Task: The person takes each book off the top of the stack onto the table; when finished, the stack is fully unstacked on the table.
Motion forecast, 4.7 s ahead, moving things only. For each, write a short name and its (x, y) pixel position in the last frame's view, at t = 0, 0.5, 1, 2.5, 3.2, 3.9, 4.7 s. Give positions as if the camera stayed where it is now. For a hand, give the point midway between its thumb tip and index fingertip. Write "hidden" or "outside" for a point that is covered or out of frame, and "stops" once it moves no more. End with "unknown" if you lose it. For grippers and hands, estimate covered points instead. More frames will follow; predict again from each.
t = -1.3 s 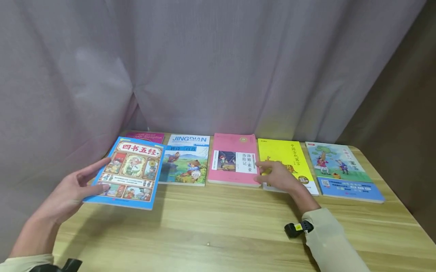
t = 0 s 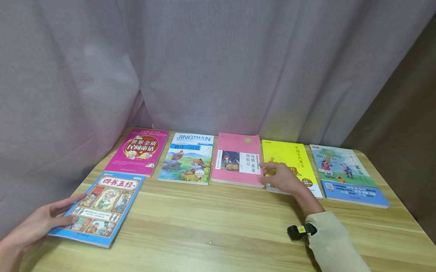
left hand: (90, 205) (94, 202) (93, 203) (218, 163) (230, 163) (233, 160) (228, 159)

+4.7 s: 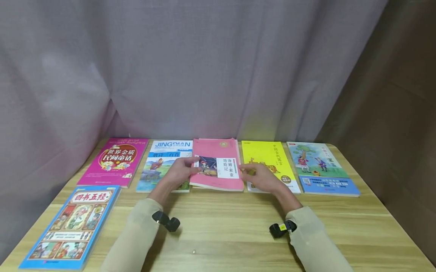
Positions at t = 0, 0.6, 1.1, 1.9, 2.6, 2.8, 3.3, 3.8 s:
pink Tom Sawyer book: (216, 163) (212, 170) (211, 169) (190, 169) (152, 203) (148, 215) (151, 239) hidden
left hand: (208, 163) (204, 167) (203, 165) (179, 164) (137, 199) (133, 210) (135, 232) unknown

